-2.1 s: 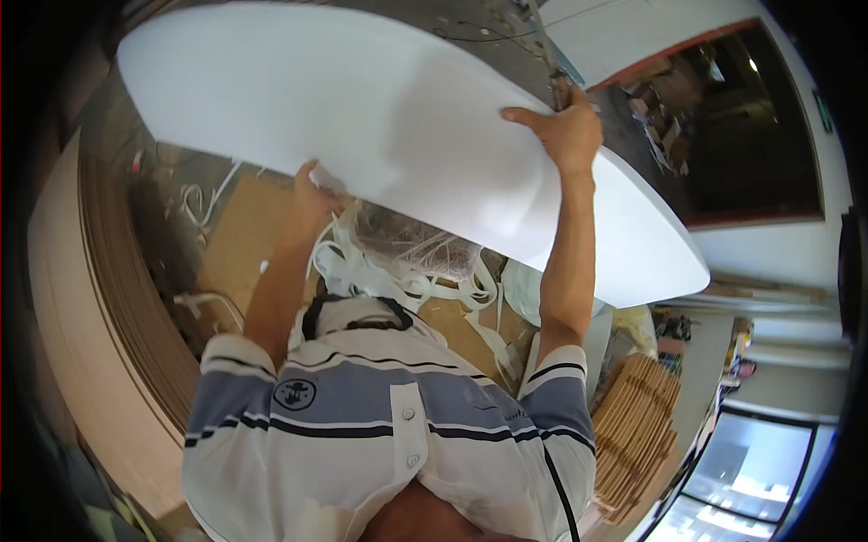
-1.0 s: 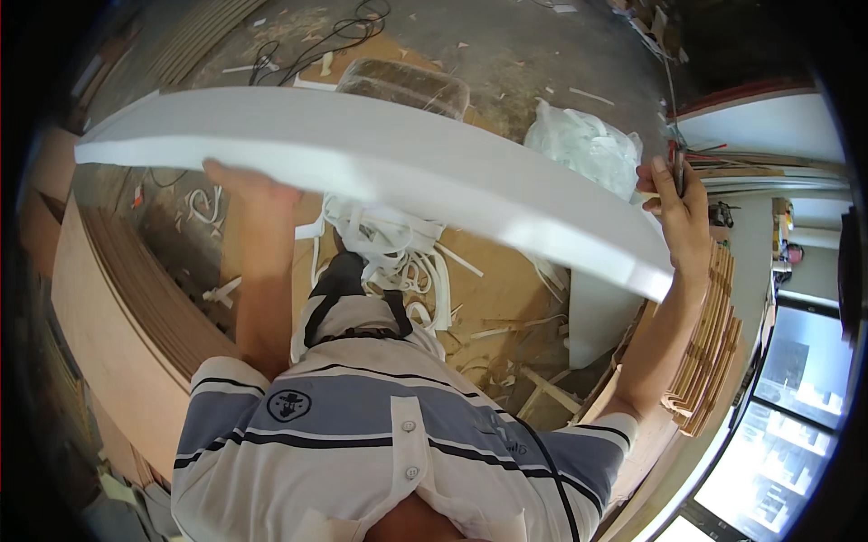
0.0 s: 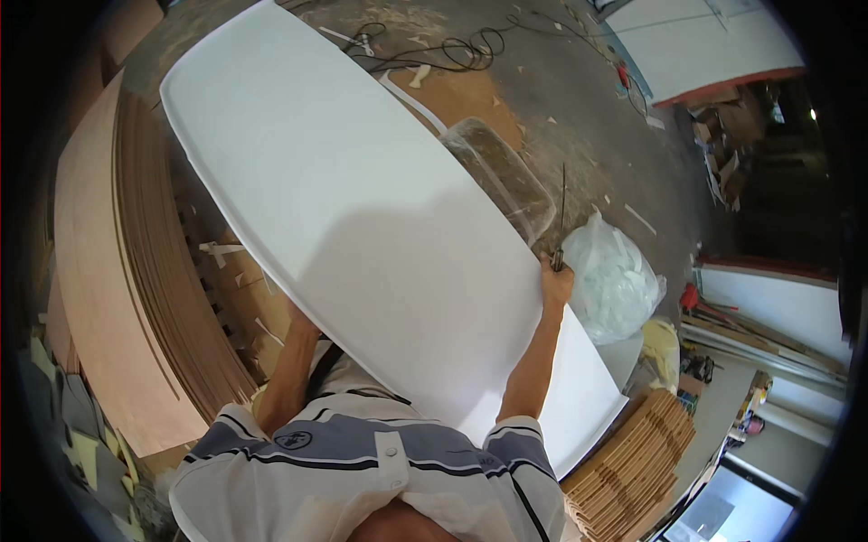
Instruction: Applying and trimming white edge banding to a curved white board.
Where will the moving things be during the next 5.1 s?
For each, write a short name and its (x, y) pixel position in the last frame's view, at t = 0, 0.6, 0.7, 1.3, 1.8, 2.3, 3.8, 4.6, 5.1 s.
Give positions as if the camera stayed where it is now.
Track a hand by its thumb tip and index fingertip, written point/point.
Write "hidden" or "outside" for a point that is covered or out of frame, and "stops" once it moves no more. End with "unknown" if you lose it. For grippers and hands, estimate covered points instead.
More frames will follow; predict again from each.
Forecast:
large white padded board: (380, 237) (472, 218) (476, 225) (517, 315) (515, 343) (468, 361) (416, 311) (410, 319) (460, 322)
long knife with dark handle: (562, 220) (603, 223) (601, 236) (610, 436) (581, 463) (520, 471) (512, 495) (465, 486) (523, 396)
left hand: (322, 242)/(354, 230) (361, 201)/(387, 213) (364, 201)/(393, 209) (393, 210)/(400, 210) (430, 267)/(430, 265) (408, 305)/(426, 295) (353, 306)/(376, 311) (289, 362)/(311, 359) (392, 316)/(370, 296)
right hand: (542, 252)/(551, 267) (578, 242)/(595, 259) (578, 247)/(594, 265) (593, 444)/(586, 448) (556, 458)/(546, 453) (517, 469)/(509, 462) (490, 473)/(481, 459) (448, 473)/(440, 463) (508, 407)/(507, 407)

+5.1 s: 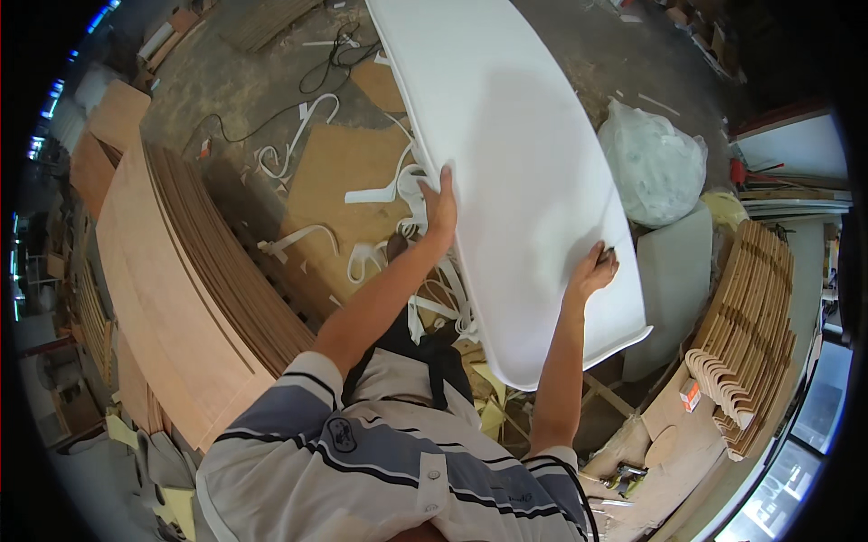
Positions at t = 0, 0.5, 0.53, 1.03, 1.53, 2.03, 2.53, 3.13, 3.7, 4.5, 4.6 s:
large white padded board: (509, 163) (466, 79) (463, 76) (414, 52) (396, 50) (402, 46) (485, 144) (595, 193) (565, 171) (522, 175) (530, 180)
long knife with dark handle: (606, 228) (640, 237) (642, 235) (679, 242) (687, 246) (693, 233) (648, 199) (697, 303) outside outside outside
left hand: (441, 169)/(419, 182) (374, 28)/(334, 42) (369, 25)/(330, 40) (292, 10)/(288, 25) (292, 7)/(265, 14) (302, 10)/(267, 13) (321, 106)/(329, 108) (534, 211)/(532, 213) (526, 191)/(521, 196) (463, 180)/(460, 183) (458, 196)/(458, 198)
right hand: (597, 244)/(597, 251) (638, 254)/(647, 258) (641, 252)/(650, 257) (661, 253)/(670, 258) (673, 258)/(678, 266) (673, 252)/(682, 258) (632, 217)/(638, 223) (654, 326)/(648, 326) outside (417, 541)/(417, 538) outside

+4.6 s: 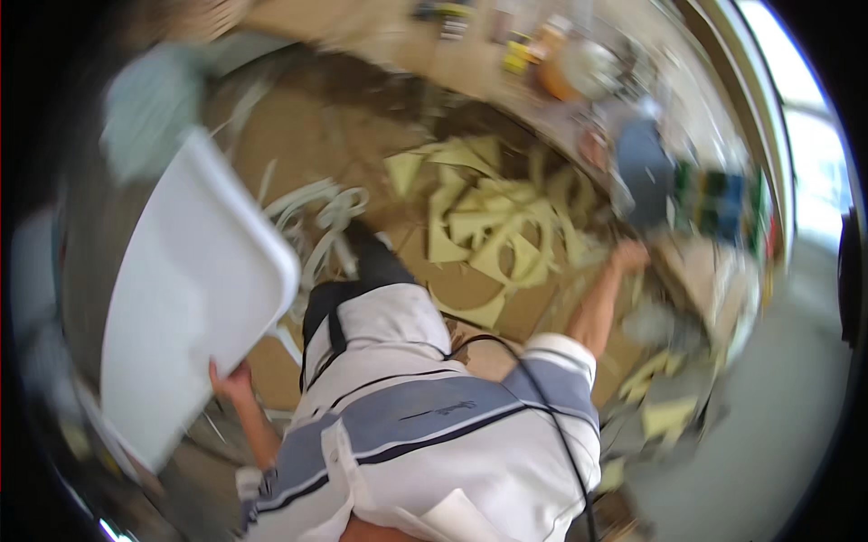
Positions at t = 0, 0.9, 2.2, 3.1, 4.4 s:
large white padded board: (183, 291) (254, 348) (260, 360) (242, 315) (227, 296)
long knife with dark handle: (643, 217) (285, 219) (336, 263) (335, 272) (333, 235)
white edge strip: hidden hidden (312, 281) (264, 190) (254, 167)
left hand: (220, 346)/(227, 333) (287, 402)/(287, 407) (292, 250)/(287, 242) (222, 153)/(220, 148) (280, 202)/(278, 199)
right hand: (652, 258)/(652, 263) (313, 185)/(327, 188) (336, 239)/(348, 232) (343, 245)/(352, 241) (349, 221)/(360, 219)

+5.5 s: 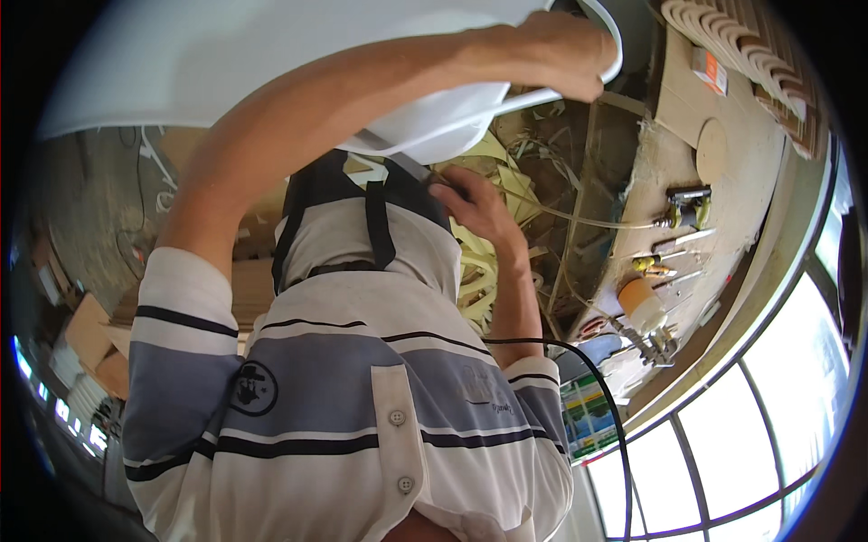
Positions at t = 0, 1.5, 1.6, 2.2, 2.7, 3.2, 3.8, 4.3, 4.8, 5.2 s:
large white padded board: (271, 47) outside outside (288, 3) (264, 1) (285, 7) (262, 14) (244, 37) (232, 41) (216, 52)
long knife with dark handle: (403, 161) (565, 338) (561, 360) (586, 274) (437, 161) (394, 144) (293, 100) (318, 114) (197, 111) (218, 118)
white edge strip: (553, 93) outside outside outside (540, 75) (600, 83) (444, 87) (389, 96) (358, 103) (355, 104)
left hand: (587, 86)/(578, 76) outside outside (439, 16)/(406, 18) (526, 88)/(499, 69) (568, 126)/(559, 117) (411, 127)/(434, 74) (351, 127)/(344, 115) (392, 129)/(373, 125) (394, 130)/(381, 119)
right hand: (442, 192)/(445, 195) (541, 348)/(541, 347) (536, 356)/(534, 349) (557, 302)/(556, 296) (462, 221)/(457, 228) (422, 187)/(423, 195) (372, 147)/(378, 138) (387, 172)/(390, 180) (241, 136)/(251, 140) (252, 155)/(262, 160)

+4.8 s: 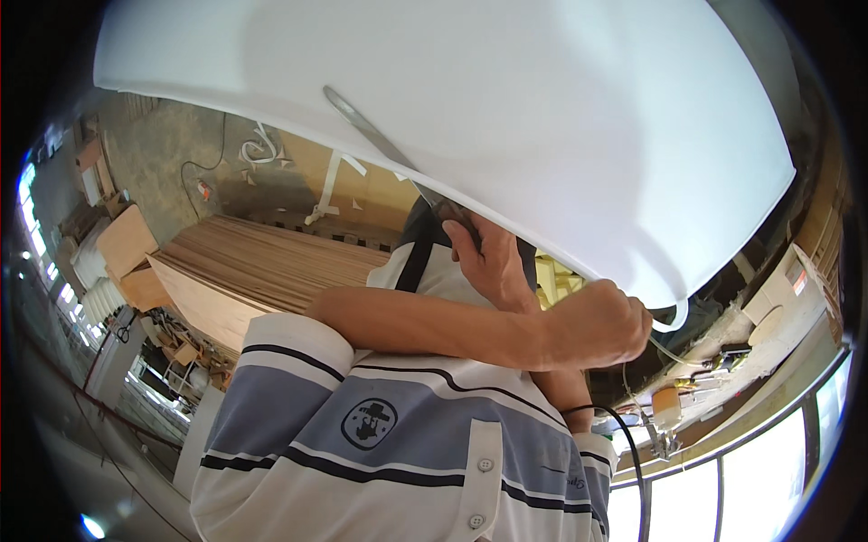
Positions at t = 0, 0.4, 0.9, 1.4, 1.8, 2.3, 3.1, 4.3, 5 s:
large white padded board: (461, 88) (422, 76) (398, 45) (332, 31) (325, 27) (312, 31) (297, 29) (212, 10) (201, 16)
long knife with dark handle: (393, 154) (414, 168) (317, 107) (336, 85) (360, 108) (277, 101) (204, 91) (214, 60) (231, 77)
white edge strip: (597, 278) (597, 281) (587, 275) (446, 159) (438, 179) (410, 186) (340, 188) (258, 88) (253, 95)
left hand: (616, 323)/(609, 321) (624, 339)/(622, 332) (615, 340)/(610, 333) (388, 178)/(398, 136) (380, 178)/(371, 170) (390, 219)/(400, 193) (397, 286)/(391, 272) (219, 105)/(216, 96) (215, 110)/(212, 104)
right hand: (457, 224)/(461, 226) (465, 250)/(470, 254) (368, 169)/(373, 172) (385, 166)/(386, 162) (406, 208)/(410, 223) (316, 172)/(327, 168) (230, 134)/(239, 130) (243, 112)/(243, 124) (250, 153)/(256, 169)

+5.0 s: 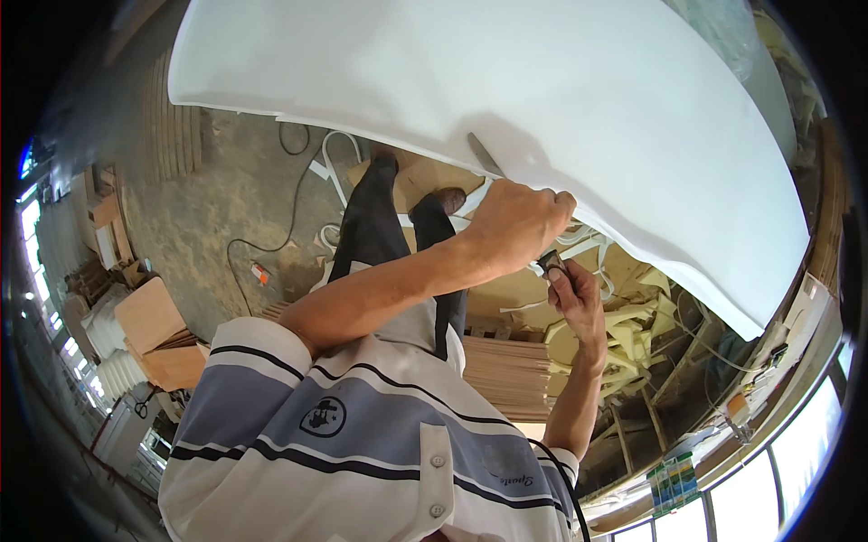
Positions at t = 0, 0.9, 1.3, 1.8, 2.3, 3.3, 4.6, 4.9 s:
large white padded board: (522, 81) (428, 55) (427, 64) (433, 58) (427, 60) (408, 62) (394, 52) (386, 60)
long knife with dark handle: (494, 168) (408, 131) (417, 133) (418, 130) (406, 120) (342, 120) (334, 116) (351, 146)
white edge strip: (583, 214) (520, 195) (520, 195) (520, 195) (488, 183) (472, 187) (434, 162) (292, 109)
left hand: (551, 219)/(547, 211) (411, 194)/(406, 171) (299, 131)/(285, 102) (300, 114)/(287, 92) (426, 185)/(435, 156) (468, 189)/(462, 177) (349, 189)/(362, 170) (288, 126)/(289, 100)
right hand: (551, 269)/(550, 284) (456, 188)/(452, 192) (463, 190)/(457, 198) (468, 185)/(461, 198) (451, 184)/(447, 191) (417, 207)/(421, 212) (364, 171)/(369, 184) (382, 198)/(385, 209)

